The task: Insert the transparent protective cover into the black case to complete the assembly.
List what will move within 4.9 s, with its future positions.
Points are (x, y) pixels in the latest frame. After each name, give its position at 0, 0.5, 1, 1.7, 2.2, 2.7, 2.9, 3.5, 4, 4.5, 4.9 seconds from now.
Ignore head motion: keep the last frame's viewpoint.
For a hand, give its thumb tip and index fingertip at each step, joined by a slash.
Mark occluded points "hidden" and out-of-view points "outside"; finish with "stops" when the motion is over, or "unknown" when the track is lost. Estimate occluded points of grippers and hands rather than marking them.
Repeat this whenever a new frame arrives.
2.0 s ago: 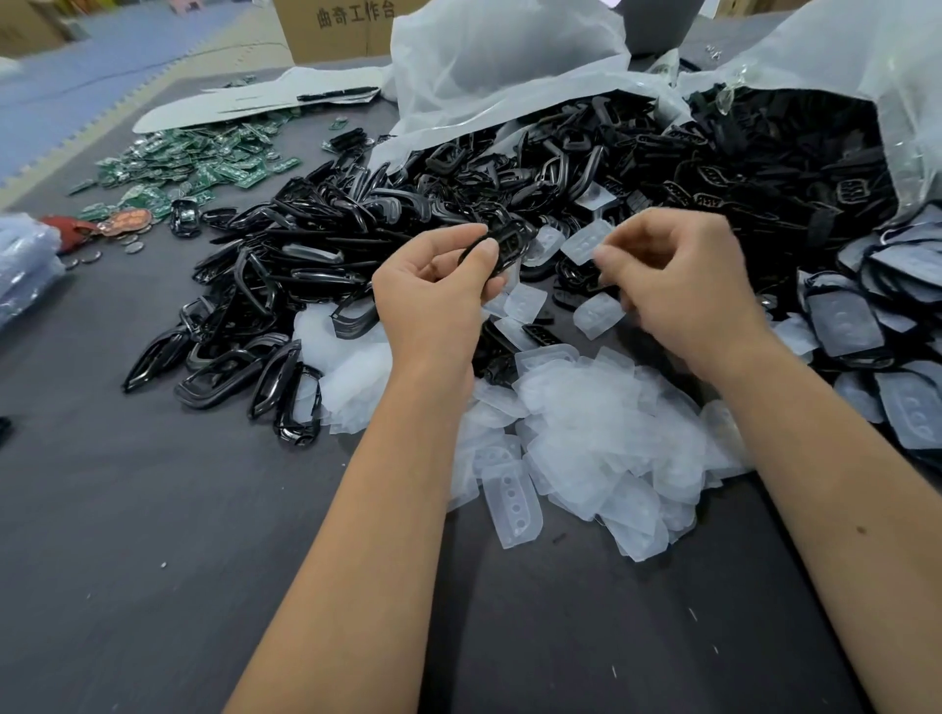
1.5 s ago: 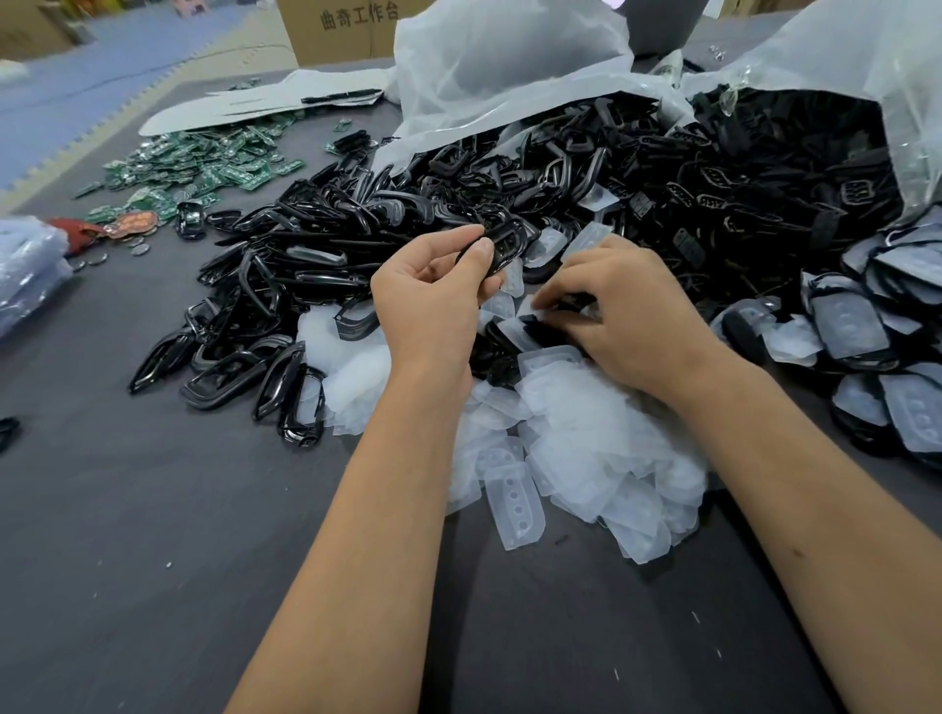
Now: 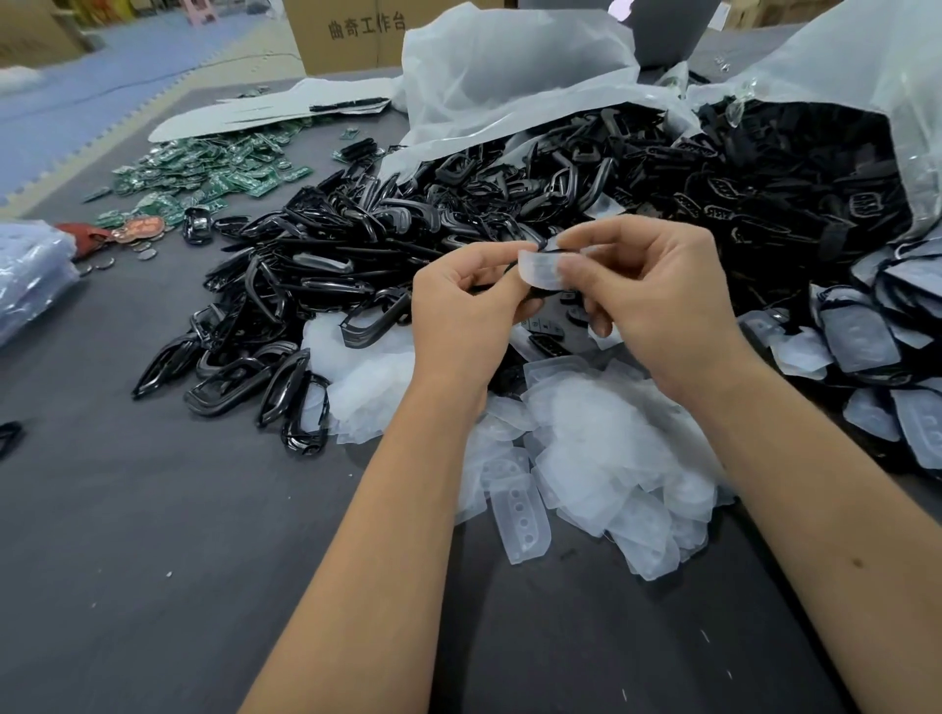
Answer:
black plastic case: (530, 275) (539, 279) (544, 278) (546, 282) (554, 279) (556, 279) (554, 280) (553, 278) (552, 276) (544, 277) (530, 276)
left hand: (532, 268)/(540, 257) (491, 228)/(548, 262) (535, 275)/(545, 264) (541, 283)/(547, 258) (543, 282)/(553, 257) (546, 273)/(549, 259) (544, 273)/(550, 259) (546, 275)/(552, 262) (551, 274)/(550, 257) (539, 285)/(539, 261) (527, 287)/(528, 266)
right hand: (560, 261)/(562, 252) (561, 261)/(577, 268) (560, 259)/(577, 266) (560, 259)/(588, 278) (565, 271)/(575, 268) (567, 261)/(571, 261) (565, 270)/(571, 264) (572, 265)/(564, 261) (574, 267)/(571, 261) (564, 260)/(563, 291) (553, 274)/(537, 257)

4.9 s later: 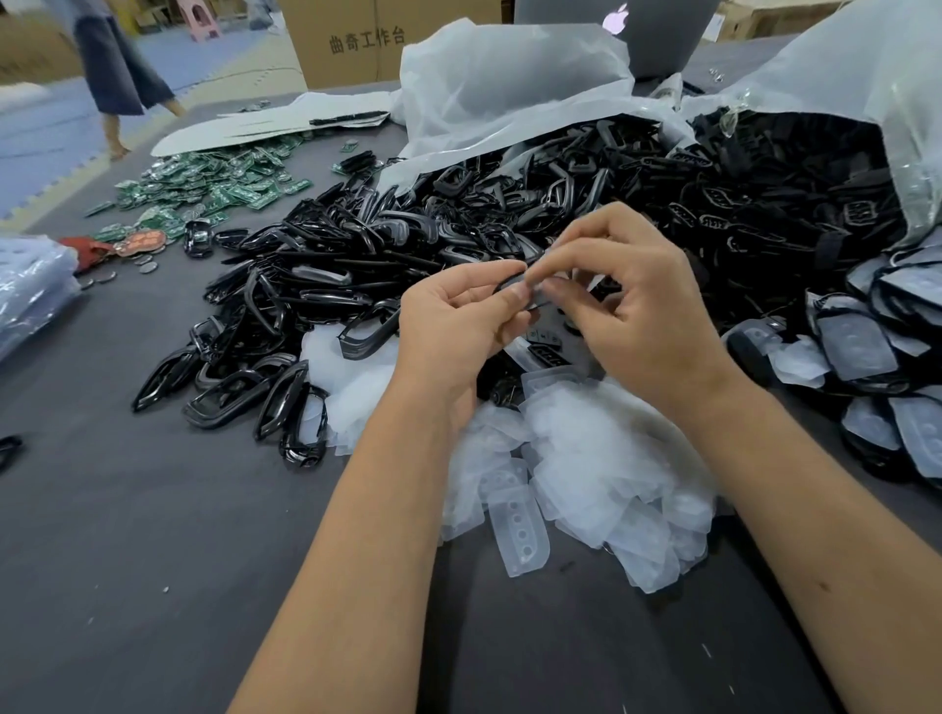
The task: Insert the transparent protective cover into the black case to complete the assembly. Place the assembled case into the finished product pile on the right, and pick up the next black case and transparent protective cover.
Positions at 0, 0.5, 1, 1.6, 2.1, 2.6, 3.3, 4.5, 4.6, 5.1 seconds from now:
black plastic case: (527, 287) (526, 253) (518, 260) (519, 271) (536, 271) (632, 267) (854, 267) hidden hidden hidden
black plastic case: hidden hidden hidden hidden hidden hidden hidden hidden (500, 233) (424, 272)
small black button insert: hidden hidden hidden hidden hidden hidden hidden hidden (523, 241) (548, 272)
left hand: (523, 298)/(525, 277) (510, 265)/(518, 251) (505, 260)/(507, 257) (508, 268)/(509, 269) (520, 266)/(529, 268) (620, 293)/(618, 278) (776, 304)/(828, 292) (487, 253)/(503, 245) (477, 251)/(498, 231) (450, 256)/(447, 254)
right hand: (550, 286)/(533, 268) (545, 263)/(541, 261) (554, 286)/(544, 248) (546, 294)/(548, 253) (570, 300)/(554, 238) (650, 313)/(650, 277) (900, 261)/(849, 266) (547, 260)/(523, 231) (517, 258)/(516, 215) (544, 288)/(547, 269)

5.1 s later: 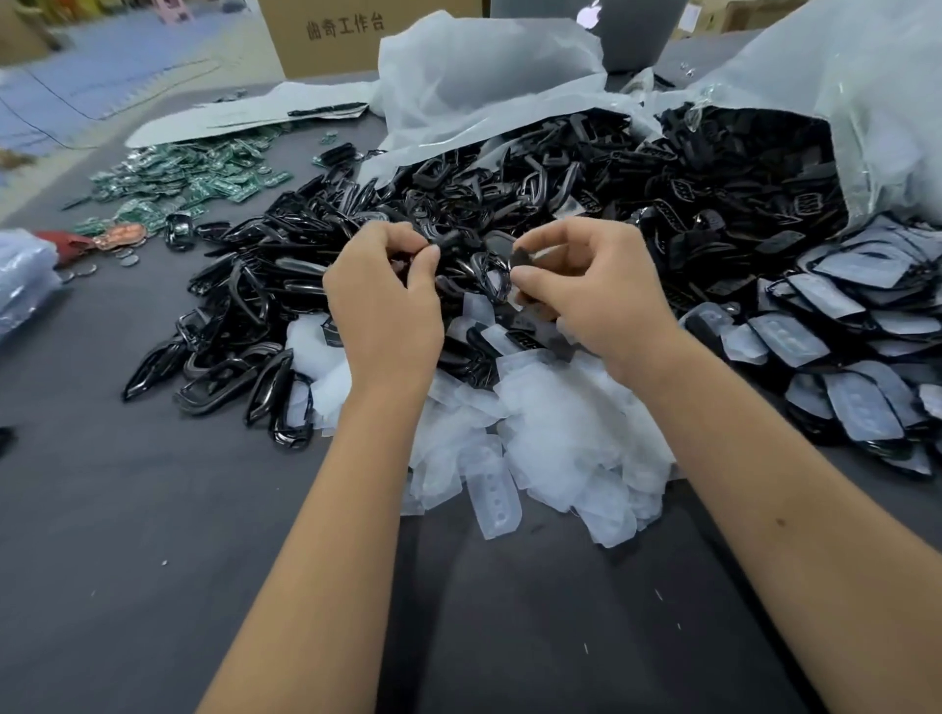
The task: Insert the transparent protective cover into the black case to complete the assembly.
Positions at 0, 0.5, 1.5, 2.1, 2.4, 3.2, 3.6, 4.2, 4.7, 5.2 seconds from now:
black plastic case: (405, 262) (497, 265) (542, 238) (489, 249) (456, 244) (495, 247) (511, 265) (512, 276) (515, 258) (530, 261)
small black button insert: (521, 261) (562, 281) (616, 291) (568, 276) (558, 277) (545, 267) (539, 263) (527, 273) hidden hidden
left hand: (429, 247)/(426, 244) (477, 248)/(489, 257) (433, 288)/(460, 221) (475, 254)/(476, 214) (429, 255)/(439, 232) (469, 267)/(481, 248) (479, 295)/(489, 250) (504, 282)/(508, 260) (513, 268)/(507, 256) (516, 268)/(518, 259)
right hand: (518, 276)/(520, 258) (551, 264)/(570, 262) (580, 231)/(596, 253) (596, 215)/(549, 219) (562, 308)/(544, 235) (550, 250)/(559, 263) (559, 256)/(565, 254) (530, 273)/(546, 273) (529, 266)/(534, 265) (530, 273)/(534, 266)

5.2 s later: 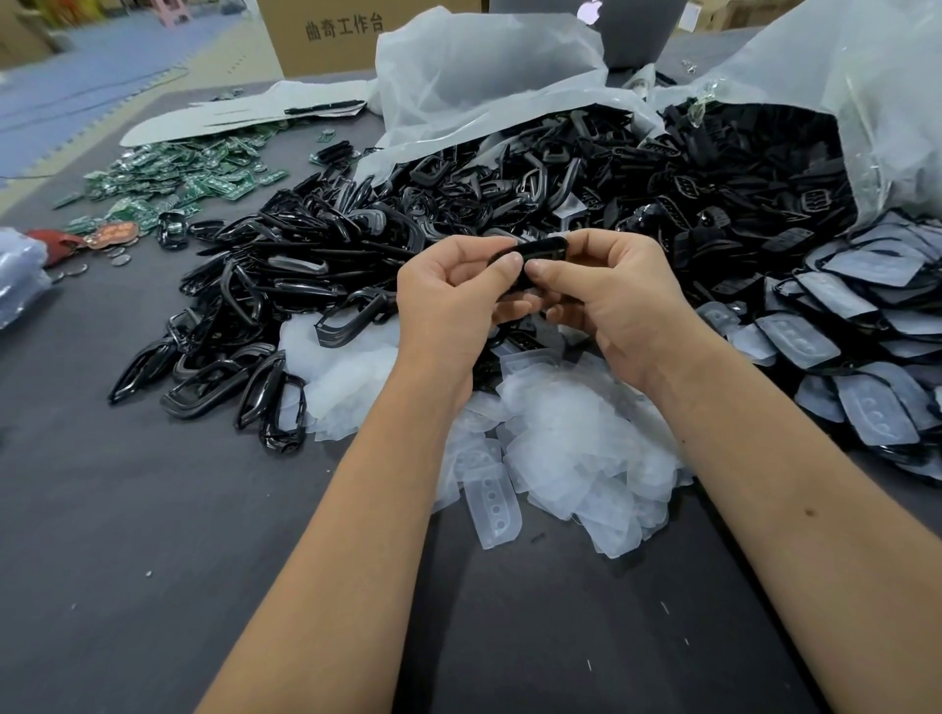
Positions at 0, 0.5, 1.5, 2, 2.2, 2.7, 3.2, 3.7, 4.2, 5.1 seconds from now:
black plastic case: (528, 259) (525, 263) (483, 262) (455, 247) (448, 243) (438, 238) (445, 236) (475, 249) (485, 252) (501, 262)
clump of transparent covers: (567, 418) (567, 418) (527, 355) (554, 317) (543, 336) stops
transparent protective cover: hidden hidden hidden hidden hidden hidden (528, 255) (543, 248) (545, 246) (505, 259)
left hand: (514, 266)/(516, 256) (514, 281)/(517, 257) (465, 288)/(490, 272) (442, 270)/(456, 252) (437, 266)/(448, 248) (427, 261)/(430, 219) (436, 257)/(438, 217) (464, 269)/(480, 226) (464, 274)/(483, 229) (479, 278)/(517, 236)
right hand: (528, 272)/(533, 264) (536, 277)/(546, 271) (530, 276)/(539, 287) (556, 259)/(561, 262) (528, 288)/(541, 266) (460, 405)/(478, 384) (514, 272)/(527, 251) (528, 263)/(530, 236) (548, 214)/(538, 220) (525, 235)/(543, 251)

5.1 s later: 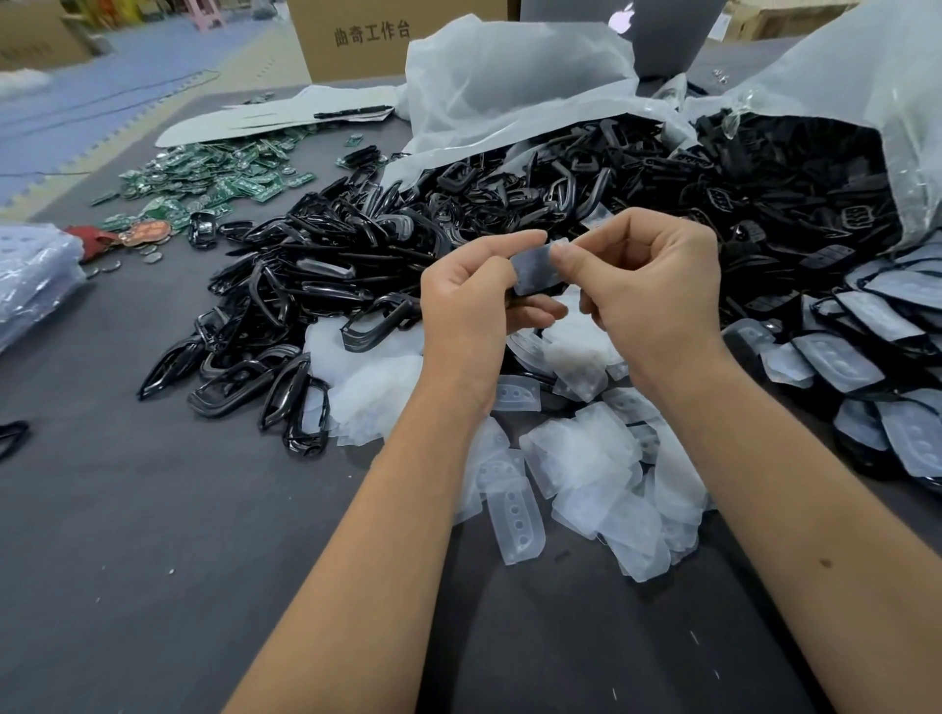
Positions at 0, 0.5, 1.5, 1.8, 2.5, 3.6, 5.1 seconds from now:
black plastic case: (530, 272) (534, 273) (535, 275) (536, 274) (534, 271) (537, 276) (520, 249)
left hand: (507, 287)/(547, 246) (520, 283)/(546, 244) (527, 270)/(541, 252) (530, 271)/(539, 251) (527, 268)/(538, 244) (534, 285)/(540, 257) (505, 244)/(515, 252)
right hand: (556, 246)/(574, 262) (564, 248)/(582, 262) (556, 253)/(573, 269) (556, 247)/(574, 267) (552, 259)/(558, 265) (561, 255)/(569, 274) (545, 277)/(542, 243)

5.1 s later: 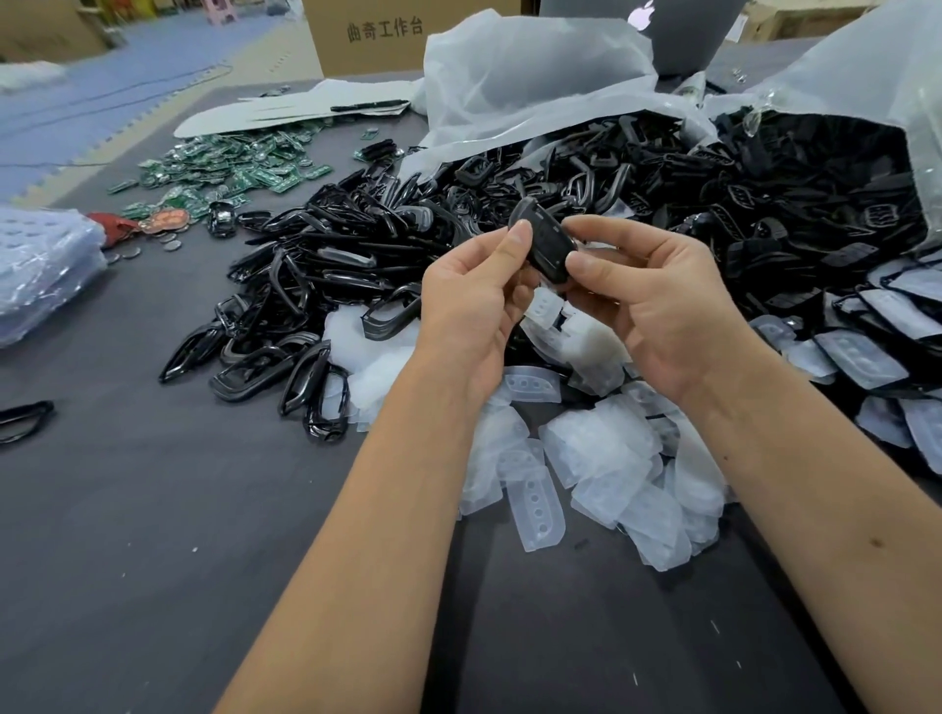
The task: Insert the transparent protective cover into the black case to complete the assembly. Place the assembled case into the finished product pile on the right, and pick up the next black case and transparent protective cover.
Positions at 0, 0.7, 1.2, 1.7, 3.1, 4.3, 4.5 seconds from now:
black plastic case: (543, 240) (558, 252) (566, 258) (574, 254) hidden hidden hidden
small black button insert: hidden hidden hidden hidden hidden (568, 269) (593, 265)
left hand: (527, 235)/(537, 243) (539, 247)/(549, 244) (547, 252)/(561, 251) (563, 243)/(563, 241) (532, 303)/(539, 261) (479, 224)/(480, 251) (493, 229)/(501, 251)
right hand: (567, 268)/(565, 234) (583, 285)/(580, 225) (600, 278)/(583, 222) (602, 285)/(586, 238) (684, 307)/(639, 289) (580, 271)/(602, 269) (599, 264)/(630, 273)

